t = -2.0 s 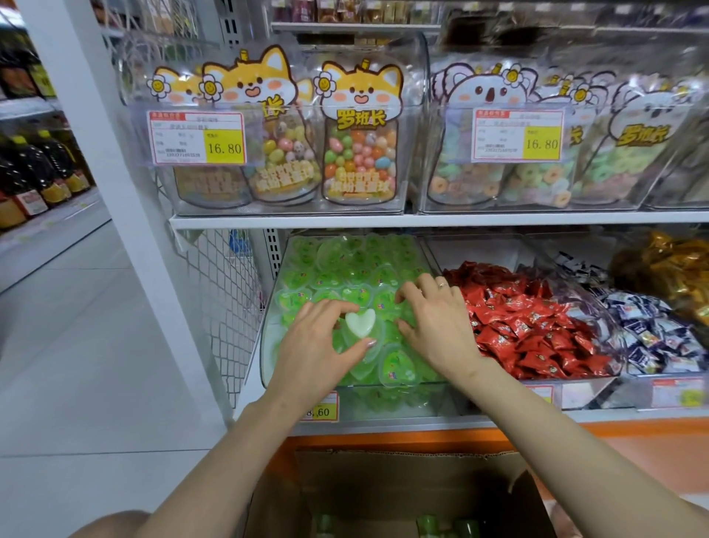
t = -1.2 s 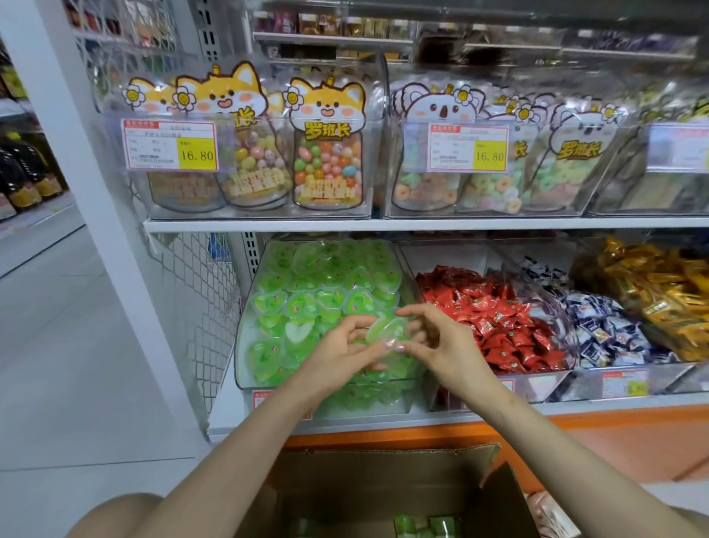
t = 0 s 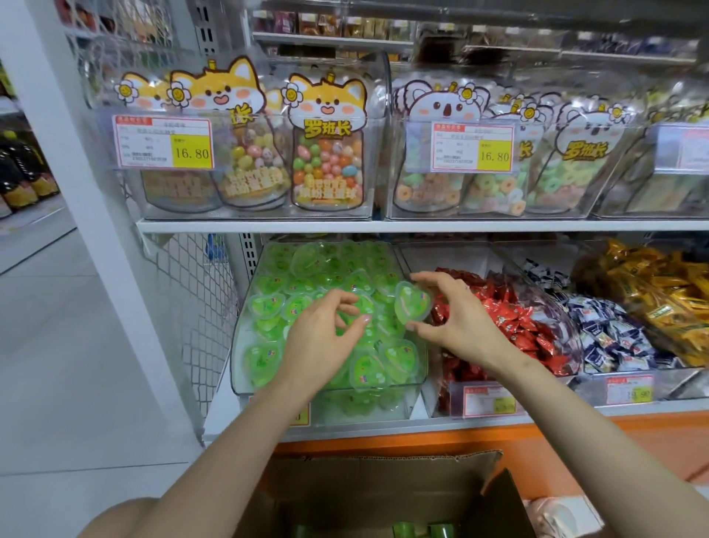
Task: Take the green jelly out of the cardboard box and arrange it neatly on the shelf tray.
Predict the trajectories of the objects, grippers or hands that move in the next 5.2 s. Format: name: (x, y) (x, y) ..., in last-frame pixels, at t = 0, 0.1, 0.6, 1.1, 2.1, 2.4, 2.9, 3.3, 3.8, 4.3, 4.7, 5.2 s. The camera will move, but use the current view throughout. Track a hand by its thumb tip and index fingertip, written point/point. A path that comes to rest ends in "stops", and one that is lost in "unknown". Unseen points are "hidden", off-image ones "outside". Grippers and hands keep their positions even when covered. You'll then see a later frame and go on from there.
green heart-shaped jelly cup: (412, 303) (404, 304) (391, 305) stops
green heart-shaped jelly cup: hidden hidden hidden hidden (388, 318) (413, 332) (404, 333) (404, 331) (403, 331) (403, 333) (400, 329) (397, 331)
left hand: (366, 312)/(358, 296) (355, 310)/(348, 291) (318, 315)/(316, 305) (320, 326)/(320, 315) (392, 303)/(368, 312) (406, 326)/(386, 327) (377, 384)/(382, 363) (385, 377)/(383, 345) (378, 372)/(379, 341) (379, 372)/(377, 339) (368, 364)/(361, 337) (314, 351)/(294, 322)
right hand: (405, 326)/(410, 275) (401, 325)/(402, 277) (393, 322)/(391, 300) (399, 329)/(396, 298) (386, 351)/(391, 287) (399, 358)/(401, 308) (393, 357)/(397, 312) (396, 354)/(402, 315) (393, 352)/(400, 319) (398, 356)/(407, 328) (394, 353)/(411, 328) (382, 330)/(389, 319)

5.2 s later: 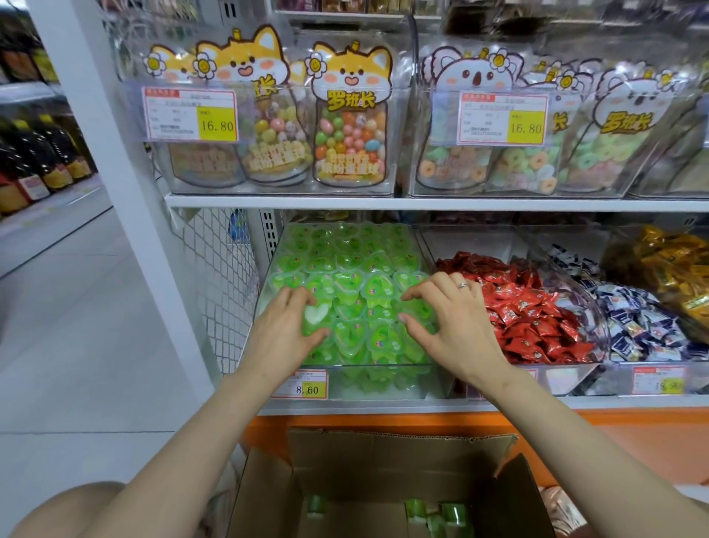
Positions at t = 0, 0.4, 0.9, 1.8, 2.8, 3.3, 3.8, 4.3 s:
green heart-shaped jelly cup: (317, 314) (358, 313) (375, 317) (381, 321) (384, 317) stops
left hand: (332, 328)/(313, 299) (346, 295)/(356, 305) (359, 283)/(383, 321) (379, 329)/(375, 307) (382, 325)/(376, 306) (385, 342)/(370, 292) (399, 347)/(384, 294) (397, 355)/(383, 292)
right hand: (401, 309)/(408, 299) (372, 330)/(374, 279) (364, 343)/(365, 287) (385, 322)/(395, 313) (387, 326)/(390, 305) (399, 338)/(408, 289) (398, 331)/(407, 293) (408, 339)/(415, 299)

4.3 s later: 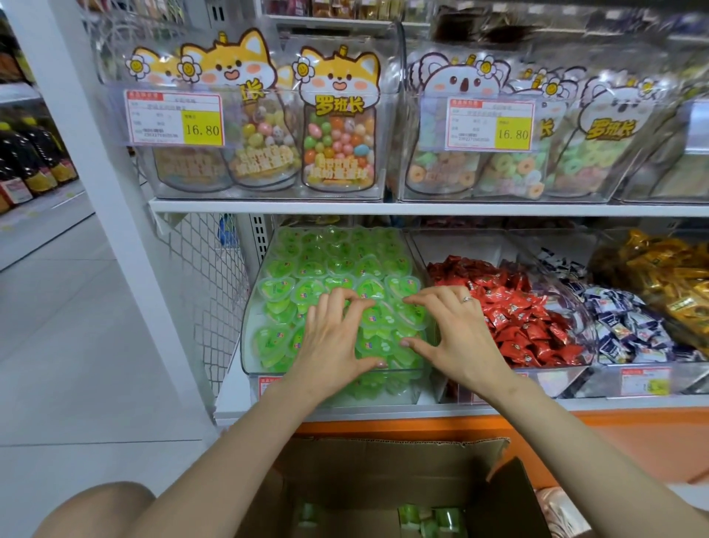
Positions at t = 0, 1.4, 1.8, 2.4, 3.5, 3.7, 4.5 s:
handful of green jelly cups: hidden (428, 535) outside outside (381, 490) (364, 437) (339, 246)
handful of green jelly cups: (440, 521) outside outside outside (443, 475) (452, 465) (463, 396)
left hand: (389, 360)/(374, 296) outside/(425, 519) outside/(426, 537) outside/(418, 530) (400, 535)/(390, 481) (395, 493)/(378, 427) (386, 270)/(348, 254)
right hand: (399, 345)/(406, 304) outside/(440, 514) outside/(438, 532) outside/(439, 529) (446, 518)/(408, 445) (452, 507)/(420, 421) (437, 424)/(446, 353)

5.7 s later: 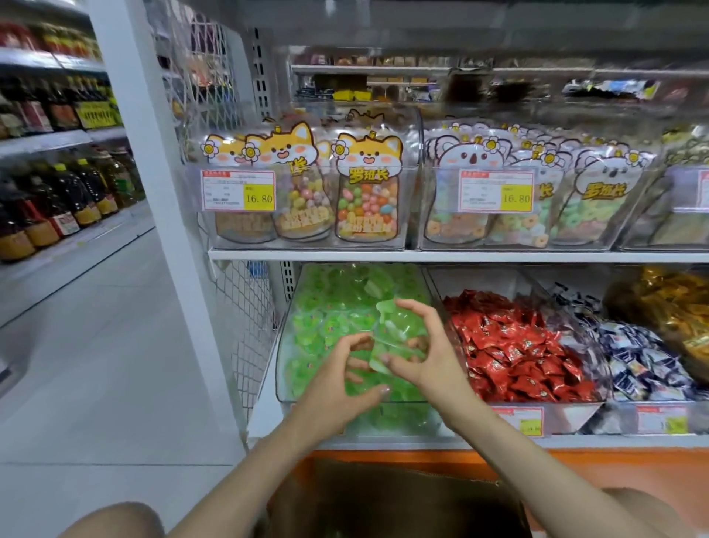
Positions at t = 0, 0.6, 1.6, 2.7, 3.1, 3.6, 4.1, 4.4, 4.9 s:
handful of green jelly cups: (397, 331) (398, 322) (410, 326) (395, 331) (376, 344) (370, 366) (371, 337) (365, 343) (364, 346)
green jelly cup: (384, 355) (349, 347) (335, 367) (329, 356) hidden hidden hidden hidden hidden
left hand: (394, 389)/(378, 337) (371, 366)/(354, 322) (340, 375)/(348, 345) (343, 352)/(339, 338) (380, 355)/(368, 340) (365, 352)/(363, 356) (328, 328)/(323, 321) (339, 358)/(336, 329) (332, 369)/(335, 347)
right hand: (379, 358)/(392, 304) (390, 329)/(403, 293) (398, 339)/(411, 313) (381, 348)/(389, 309) (373, 365)/(374, 333) (371, 401)/(365, 326) (359, 366)/(370, 314) (353, 372)/(362, 322) (359, 363)/(370, 344)

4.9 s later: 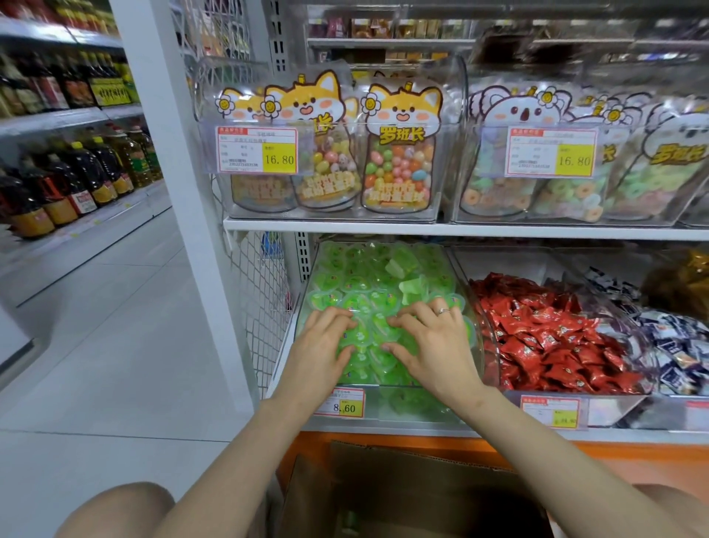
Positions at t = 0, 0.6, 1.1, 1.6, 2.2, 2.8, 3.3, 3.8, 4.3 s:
green jelly cup: (413, 289) (413, 289) (409, 284) (394, 313) (323, 352) (329, 329) (320, 325) (318, 326) hidden
left hand: (352, 351)/(355, 328) (351, 347)/(341, 315) (368, 336)/(358, 299) (400, 324)/(393, 295) (328, 348)/(332, 346) (290, 306)/(298, 312) (282, 320)/(282, 304) (289, 320)/(294, 305) (331, 303)/(332, 293)
right hand: (381, 346)/(392, 325) (408, 303)/(416, 264) (392, 300)/(409, 265) (385, 330)/(392, 294) (316, 393)/(323, 328) (318, 357)/(328, 307) (306, 345)/(318, 299) (304, 344)/(322, 312) (401, 271)/(423, 253)

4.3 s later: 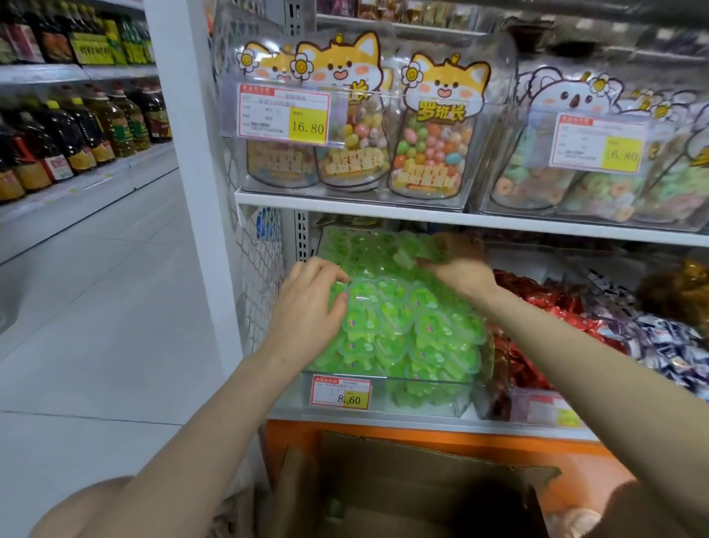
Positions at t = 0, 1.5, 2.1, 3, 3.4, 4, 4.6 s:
green jelly cup: (412, 253) (374, 259) (340, 226) (334, 245) hidden hidden hidden
left hand: (342, 290)/(343, 279) (346, 289)/(333, 261) (310, 284)/(306, 269) (417, 473)/(422, 455) outside outside outside
right hand: (410, 261)/(433, 244) (366, 259)/(375, 248) (329, 239)/(344, 216) (442, 481)/(426, 457) outside outside outside

